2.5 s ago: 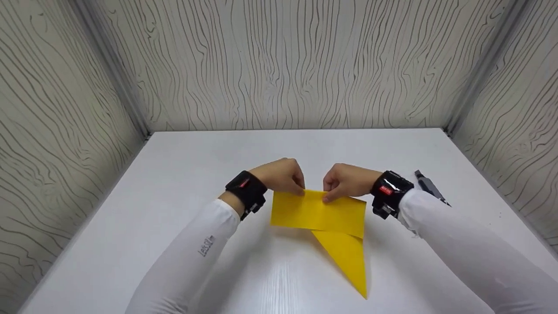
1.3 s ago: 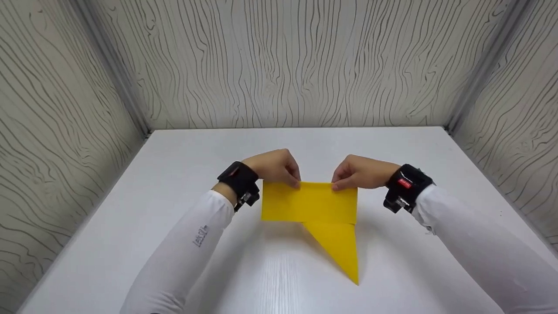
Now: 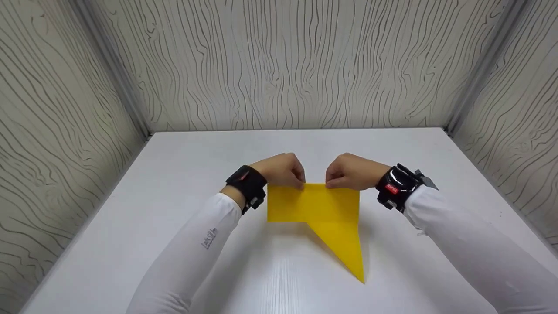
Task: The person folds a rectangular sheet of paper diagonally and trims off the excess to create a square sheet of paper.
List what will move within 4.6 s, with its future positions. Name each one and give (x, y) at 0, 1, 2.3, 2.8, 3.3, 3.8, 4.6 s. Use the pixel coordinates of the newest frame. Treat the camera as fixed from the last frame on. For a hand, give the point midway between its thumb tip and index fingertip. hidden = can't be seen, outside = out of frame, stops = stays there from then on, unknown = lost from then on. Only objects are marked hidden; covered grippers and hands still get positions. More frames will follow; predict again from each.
yellow sheet of paper: (323, 215) (324, 217) (334, 212) (320, 209) (311, 209) (306, 204) (314, 205)
left hand: (309, 196) (304, 196) (293, 188) (285, 178) (287, 170) (292, 167) (316, 227)
right hand: (335, 196) (333, 197) (347, 194) (351, 203) (348, 209) (345, 215) (353, 219)

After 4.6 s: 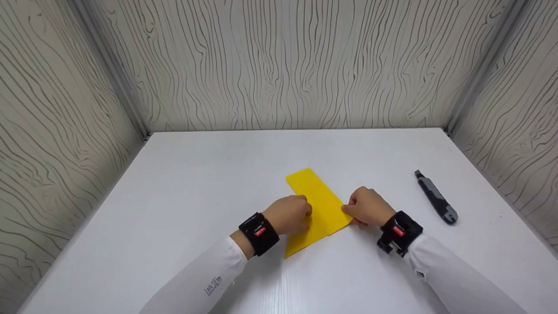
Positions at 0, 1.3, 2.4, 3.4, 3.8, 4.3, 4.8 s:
yellow sheet of paper: (314, 206) (316, 206) (308, 198) stops
gray and black utility knife: (436, 197) (436, 197) (429, 193) (371, 217) (366, 217) (368, 216) (373, 213)
right hand: (353, 220) (378, 211) (435, 206) (377, 230) (369, 232) (369, 230) (374, 228)

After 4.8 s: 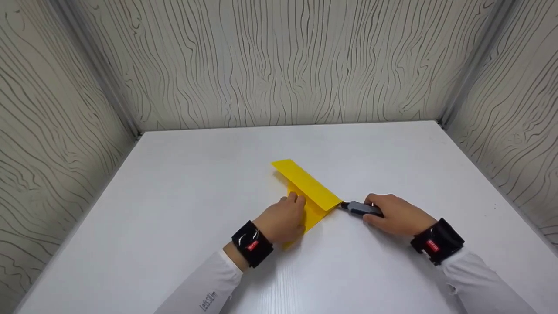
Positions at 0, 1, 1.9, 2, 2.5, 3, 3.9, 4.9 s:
left hand: (309, 224) (323, 224) (331, 221) (331, 222) (327, 221) (327, 222) (320, 218) (318, 220)
right hand: (370, 223) (370, 225) (369, 226) (368, 226) (365, 228) (366, 227) (362, 223) (359, 220)

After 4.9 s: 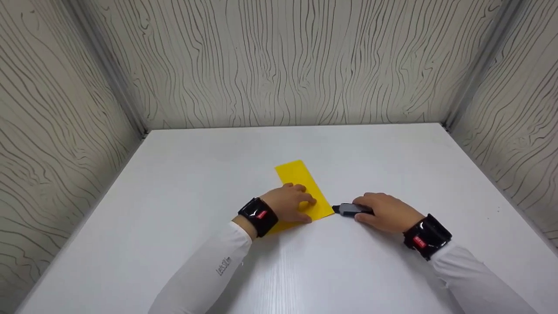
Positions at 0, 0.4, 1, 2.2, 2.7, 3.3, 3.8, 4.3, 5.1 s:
gray and black utility knife: (360, 210) (360, 210) (361, 209) (357, 206) (355, 205) (354, 203) stops

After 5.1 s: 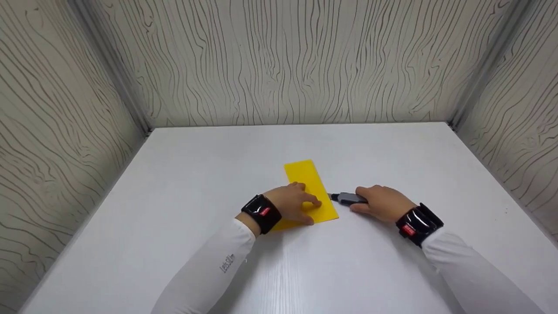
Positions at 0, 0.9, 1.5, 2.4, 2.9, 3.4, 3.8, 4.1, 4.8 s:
right hand: (361, 214) (358, 212) (359, 211) (359, 210) (358, 209) (359, 207) (363, 211) (362, 210) (373, 215)

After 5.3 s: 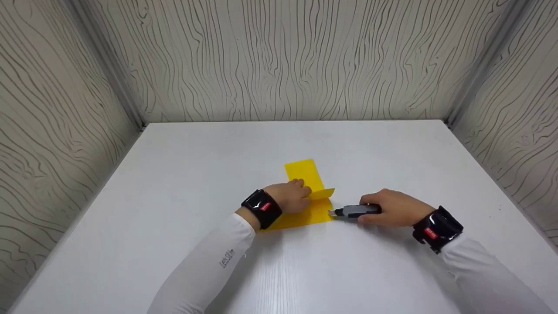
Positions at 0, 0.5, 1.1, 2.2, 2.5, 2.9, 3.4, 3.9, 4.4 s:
gray and black utility knife: (363, 210) (356, 206) (352, 193) (352, 190) (352, 189) (352, 188) stops
right hand: (367, 226) (357, 219) (353, 206) (352, 202) (352, 199) stops

